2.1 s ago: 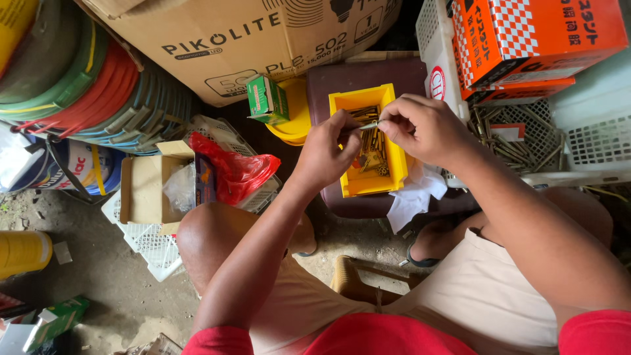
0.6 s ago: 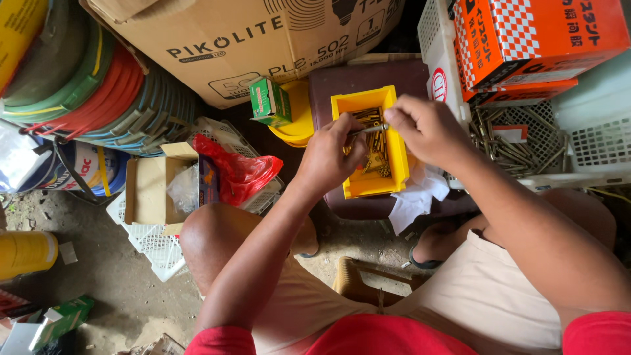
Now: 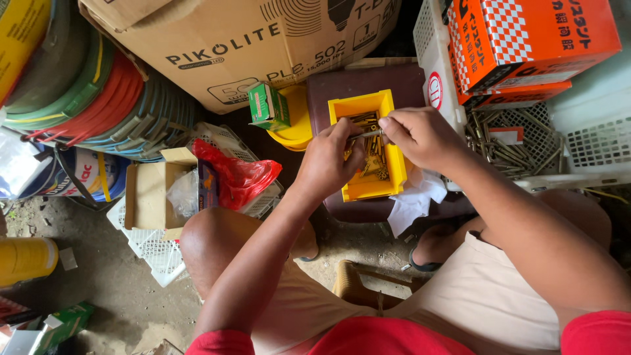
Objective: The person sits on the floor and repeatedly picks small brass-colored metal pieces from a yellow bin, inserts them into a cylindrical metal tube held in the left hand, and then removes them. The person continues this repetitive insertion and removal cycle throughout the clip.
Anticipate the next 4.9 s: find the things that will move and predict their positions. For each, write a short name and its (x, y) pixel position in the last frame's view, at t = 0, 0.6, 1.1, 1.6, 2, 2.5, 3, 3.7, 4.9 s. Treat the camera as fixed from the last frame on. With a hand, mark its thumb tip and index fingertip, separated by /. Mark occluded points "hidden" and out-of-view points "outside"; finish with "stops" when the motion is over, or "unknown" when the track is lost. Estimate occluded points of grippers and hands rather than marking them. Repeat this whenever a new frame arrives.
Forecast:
metal sleeve anchor bolt: (366, 135) (364, 133) (365, 131) (367, 130) (368, 128) (348, 107) (338, 96) (334, 121) (321, 114)
left hand: (361, 143)/(360, 132) (360, 141)/(358, 132) (357, 139)/(357, 130) (358, 139)/(359, 131) (358, 136)/(360, 128) (341, 121)/(343, 111) (334, 110)/(336, 103) (354, 133)/(360, 133) (344, 121)/(344, 122)
right hand: (381, 118)/(387, 137) (382, 126)/(384, 127) (384, 135)/(388, 115) (382, 126)/(385, 122) (377, 130)/(379, 116) (374, 147)/(373, 143) (379, 170)/(382, 176) (364, 142)/(366, 127) (375, 149)/(367, 158)

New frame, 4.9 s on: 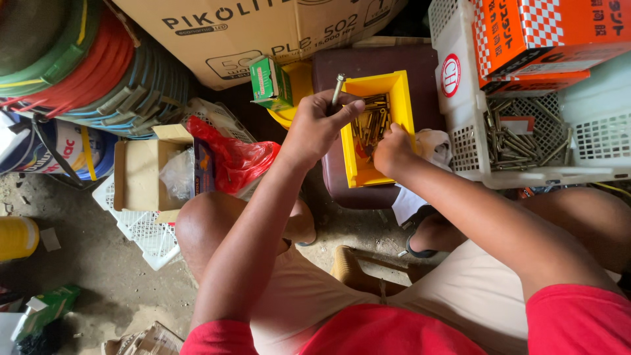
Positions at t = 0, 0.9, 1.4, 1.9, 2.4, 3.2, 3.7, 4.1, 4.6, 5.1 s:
metal sleeve anchor bolt: (336, 94) (342, 95) (342, 91) (350, 95) (362, 98) (367, 96) (364, 93) (368, 96) (455, 90) hidden
left hand: (361, 103)/(359, 103) (377, 111)/(374, 98) (372, 99)/(370, 95) (370, 101)/(369, 108) (379, 103)/(377, 120) (387, 102)/(393, 105) (376, 102)/(387, 98) (370, 113)/(387, 102) (390, 111)/(405, 91) (359, 87)/(368, 86)
right hand: (380, 134)/(370, 143) (372, 158)/(381, 167) (370, 152)/(379, 159) (385, 119)/(377, 118) (390, 113)/(388, 99) (415, 86)/(412, 76) (404, 89)/(402, 79) (396, 104)/(392, 83) (470, 87)/(470, 77) (517, 106)/(528, 101)

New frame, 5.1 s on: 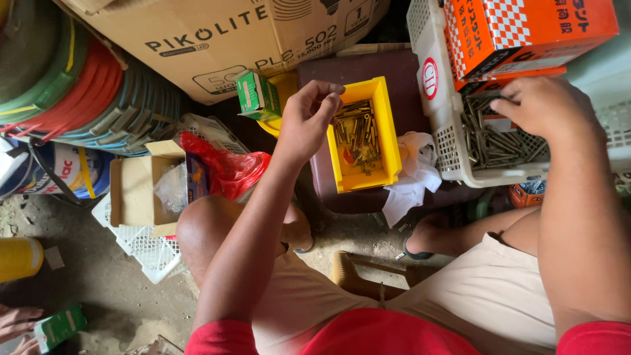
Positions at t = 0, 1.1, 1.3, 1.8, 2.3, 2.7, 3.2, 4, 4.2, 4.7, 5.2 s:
metal sleeve anchor bolt: hidden hidden hidden (355, 105) (325, 92) (326, 90) (320, 86) stops
left hand: (333, 95)/(343, 94) (315, 99)/(324, 96) (314, 100)/(323, 96) (335, 120)/(336, 115) (322, 112)/(326, 105) (324, 109)/(327, 103) (317, 106)/(321, 100) stops
right hand: (495, 104)/(506, 99) (362, 134)/(365, 140) (356, 126)/(361, 133) (364, 84)/(362, 90) (358, 123)/(358, 128) (359, 140)/(365, 147) (357, 125)/(363, 137) (353, 112)/(350, 111) (363, 139)/(360, 109) (362, 151)/(359, 124) (364, 126)/(366, 101)

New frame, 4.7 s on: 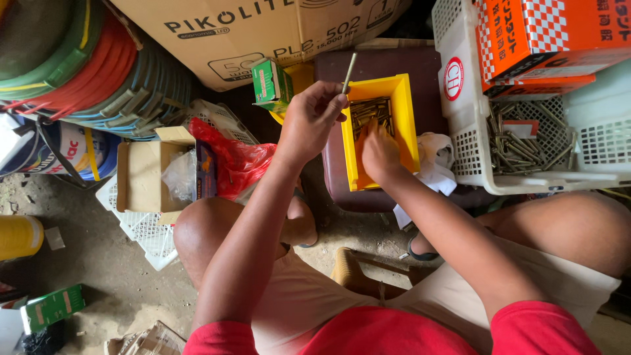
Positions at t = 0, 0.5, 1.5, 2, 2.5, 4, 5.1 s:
metal sleeve anchor bolt: (349, 75) (346, 75) (350, 77) (349, 76) (355, 85) (382, 113) (389, 129)
left hand: (344, 97)/(347, 92) (342, 97)/(345, 92) (345, 98)/(349, 93) (344, 99)/(347, 93) (351, 106)/(354, 100) (367, 129)/(374, 119) (384, 140)/(389, 124)
right hand: (377, 149)/(376, 121) (380, 123)/(384, 98) (379, 112)/(377, 115) (376, 119)/(378, 119) (381, 113)/(369, 106) (418, 103)/(411, 90) (398, 112)/(385, 106)

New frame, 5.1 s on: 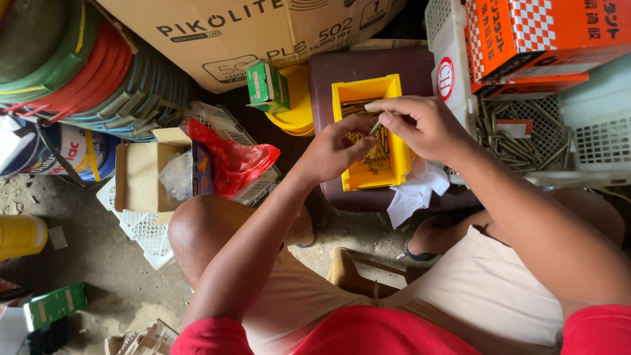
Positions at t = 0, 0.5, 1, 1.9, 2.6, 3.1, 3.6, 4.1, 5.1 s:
metal sleeve anchor bolt: (375, 128) (359, 104) (356, 106) (348, 99) (343, 93) (338, 89) (336, 95) (372, 112) (354, 128)
left hand: (371, 140)/(376, 124) (354, 115)/(359, 112) (349, 118)/(355, 114) (342, 113)/(351, 110) (338, 106)/(347, 103) (331, 101)/(342, 99) (331, 107)/(341, 105) (351, 134)/(358, 125) (349, 143)/(356, 137)
right hand: (381, 112)/(370, 106) (372, 130)/(369, 123) (371, 166)/(374, 171) (369, 164)/(374, 175) (358, 160)/(351, 168) (369, 137)/(370, 142) (358, 129)/(368, 128) (398, 91)/(396, 87) (364, 119)/(361, 119)

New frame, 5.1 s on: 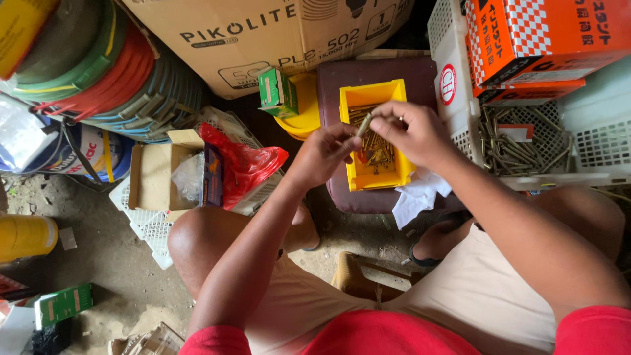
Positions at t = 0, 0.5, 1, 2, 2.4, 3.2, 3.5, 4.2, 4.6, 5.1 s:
metal sleeve anchor bolt: (363, 127) (351, 126) (350, 127) (351, 129) (365, 138) (369, 139) (368, 138) (370, 140) (371, 134) (369, 128)
left hand: (357, 142)/(364, 136) (347, 139)/(348, 134) (348, 139)/(349, 133) (346, 142)/(348, 133) (356, 148)/(359, 138) (356, 148)/(363, 138) (357, 148)/(364, 138) (364, 150)/(371, 141) (365, 147)/(371, 141) (362, 141)/(368, 135)
right hand: (372, 118)/(369, 119) (378, 162)/(376, 165) (382, 173)/(382, 177) (374, 155)/(375, 161) (378, 129)/(375, 136) (380, 133)/(382, 139) (376, 129)/(373, 127) (381, 128)/(375, 128) (383, 116)/(373, 112) (401, 103)/(398, 105)

